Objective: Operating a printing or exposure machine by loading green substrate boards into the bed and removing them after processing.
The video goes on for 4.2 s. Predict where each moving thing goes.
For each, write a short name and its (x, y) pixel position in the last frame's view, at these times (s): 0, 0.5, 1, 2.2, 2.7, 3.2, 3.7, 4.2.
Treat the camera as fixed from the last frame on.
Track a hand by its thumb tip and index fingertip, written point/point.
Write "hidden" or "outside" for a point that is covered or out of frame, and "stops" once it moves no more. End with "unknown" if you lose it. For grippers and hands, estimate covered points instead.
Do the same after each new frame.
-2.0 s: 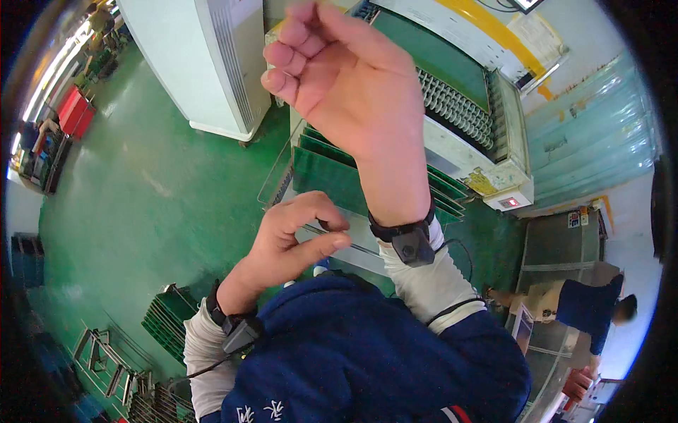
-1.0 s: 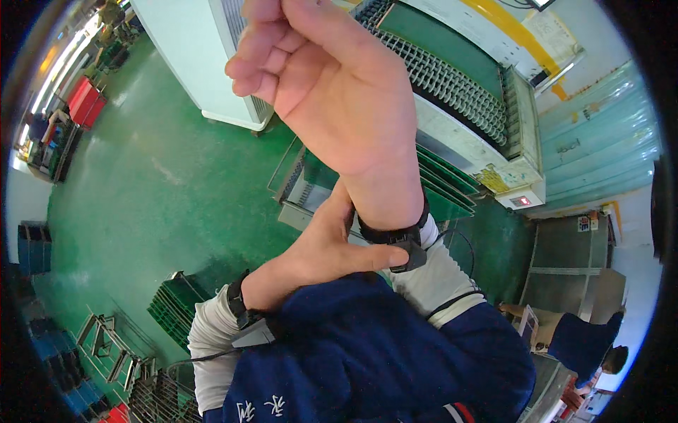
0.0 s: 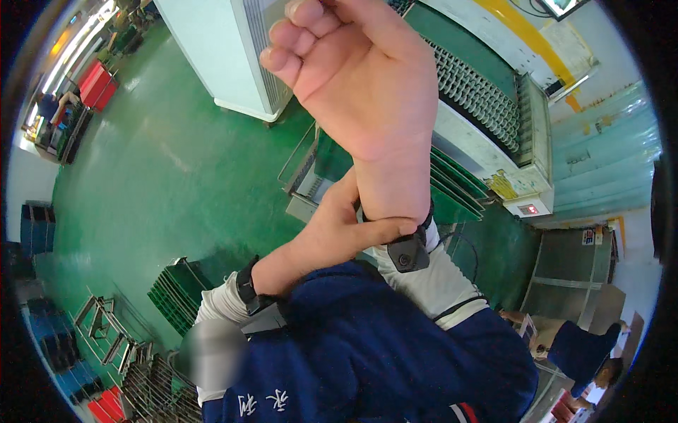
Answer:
green substrate board: (337, 164) (337, 164) (337, 164) (337, 164) (337, 164) (337, 164) (372, 172) (428, 133)
left hand: (408, 231)/(404, 181) (145, 133)/(167, 124) (154, 125)/(173, 130) (94, 159)/(95, 174) (65, 199)/(73, 221) (202, 211)/(207, 221) (242, 272)/(245, 274) (242, 268)/(246, 271)
right hand: outside (385, 21)/(356, 15) (132, 282)/(127, 299) (177, 181)/(171, 233) (283, 146)/(277, 165) (396, 176)/(398, 168) (394, 179)/(401, 175) (439, 150)/(451, 154)

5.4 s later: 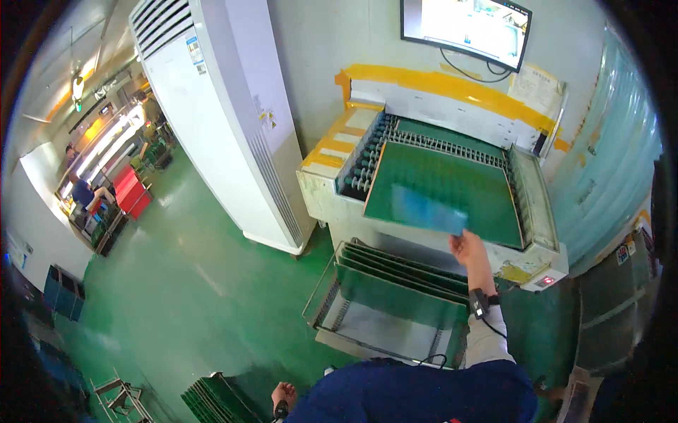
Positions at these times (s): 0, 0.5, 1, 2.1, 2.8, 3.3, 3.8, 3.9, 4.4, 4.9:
green substrate board: (443, 190) (446, 183) (439, 175) (447, 174) (432, 169) stops
green substrate board: (408, 298) (408, 298) (408, 298) (408, 298) (408, 298) (408, 298) (387, 301) stops
right hand: (465, 230)/(460, 233) (457, 221)/(449, 228) (435, 219)/(446, 204) (439, 209)/(448, 196) (433, 229)/(440, 220) (417, 295)/(421, 289) (412, 297)/(417, 291) (413, 294)/(419, 289) (414, 290)/(420, 280) (411, 292)/(417, 281)

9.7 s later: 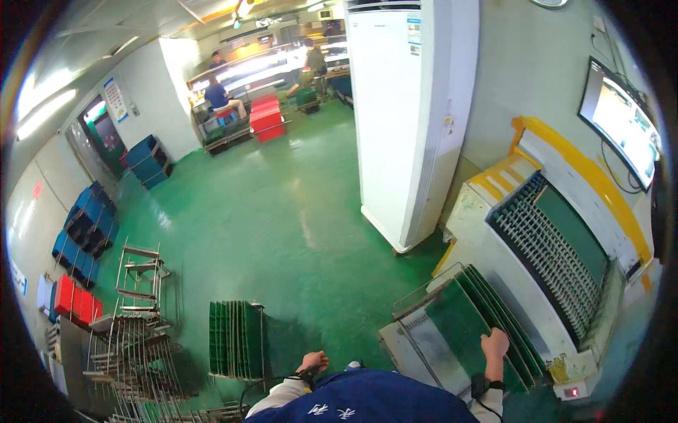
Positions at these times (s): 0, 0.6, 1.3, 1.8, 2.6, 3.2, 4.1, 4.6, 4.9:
green substrate board: (466, 330) (475, 336) (477, 336) (478, 337) (508, 336) (553, 271) (562, 263) (568, 265) (575, 273)
left hand: (323, 355)/(322, 359) (314, 353)/(317, 355) (322, 353)/(324, 352) (327, 346)/(329, 345) (324, 344)/(326, 344) (324, 343)/(325, 347) (320, 343)/(320, 346) (337, 338)/(337, 342) (371, 311)/(369, 315)
right hand: (483, 337)/(493, 331) (477, 335)/(483, 335) (478, 334)/(483, 335) (478, 336)/(484, 336) (514, 332)/(524, 332) (558, 323)/(562, 314) (541, 294)/(534, 293) (548, 291)/(541, 293) (532, 307)/(525, 308)

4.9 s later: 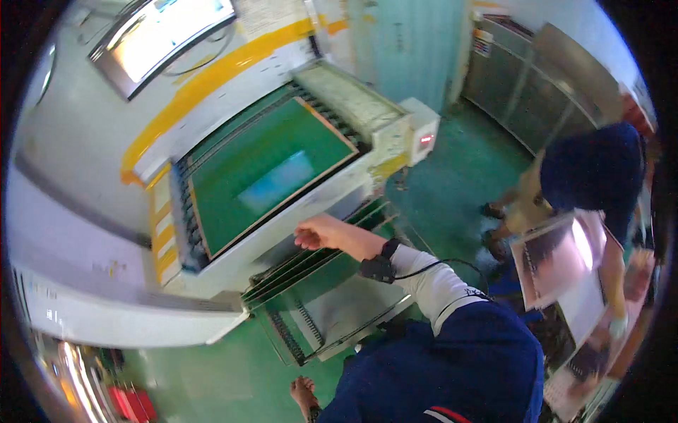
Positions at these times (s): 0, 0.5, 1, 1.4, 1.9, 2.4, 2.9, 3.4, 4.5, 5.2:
green substrate board: (328, 277) (328, 277) (328, 277) (328, 277) (328, 277) (338, 270) (326, 263) (343, 266) (279, 206) (269, 207)
left hand: (298, 377)/(302, 379) (289, 296)/(284, 286) (301, 291)/(299, 280) (305, 289)/(302, 277) (301, 290)/(298, 278) (297, 288)/(294, 280) (288, 277)/(283, 274) (309, 288)/(300, 278) (201, 247)/(200, 240) (255, 259)/(252, 250)
right hand: (300, 224)/(299, 234) (424, 262)/(418, 269) (454, 327)/(454, 332) (450, 345)/(451, 346) (456, 332)/(455, 336) (453, 336)/(454, 334) (466, 342)/(464, 344) (456, 362)/(455, 361) (451, 344)/(454, 342) (463, 350)/(465, 348)

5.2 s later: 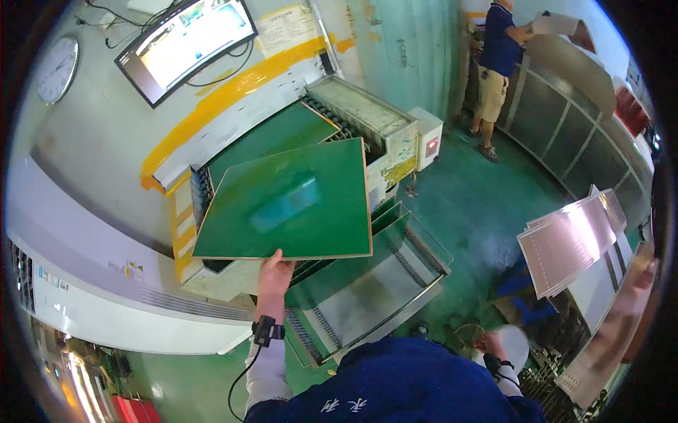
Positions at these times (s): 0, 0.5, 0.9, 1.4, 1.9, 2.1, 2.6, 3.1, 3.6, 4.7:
green substrate board: (291, 206) (288, 198) (311, 212) (326, 228) (319, 223) (317, 218) (314, 211) (312, 208) (321, 203) (289, 199)
left hand: (279, 252)/(276, 244) (304, 238)/(299, 231) (327, 256)/(323, 250) (327, 273)/(339, 273) (328, 264)/(344, 267) (330, 254)/(346, 255) (332, 244)/(347, 243) (325, 240)/(340, 240) (330, 234)/(344, 234) (328, 218)/(337, 214)
right hand: (478, 346)/(480, 344) (482, 346)/(485, 349) (481, 340)/(480, 343) (475, 334)/(477, 337) (474, 335)/(473, 338) (474, 341)/(472, 344) (473, 348)/(471, 351) (466, 348)/(465, 350) (467, 356)/(466, 359) (454, 290)/(453, 293)

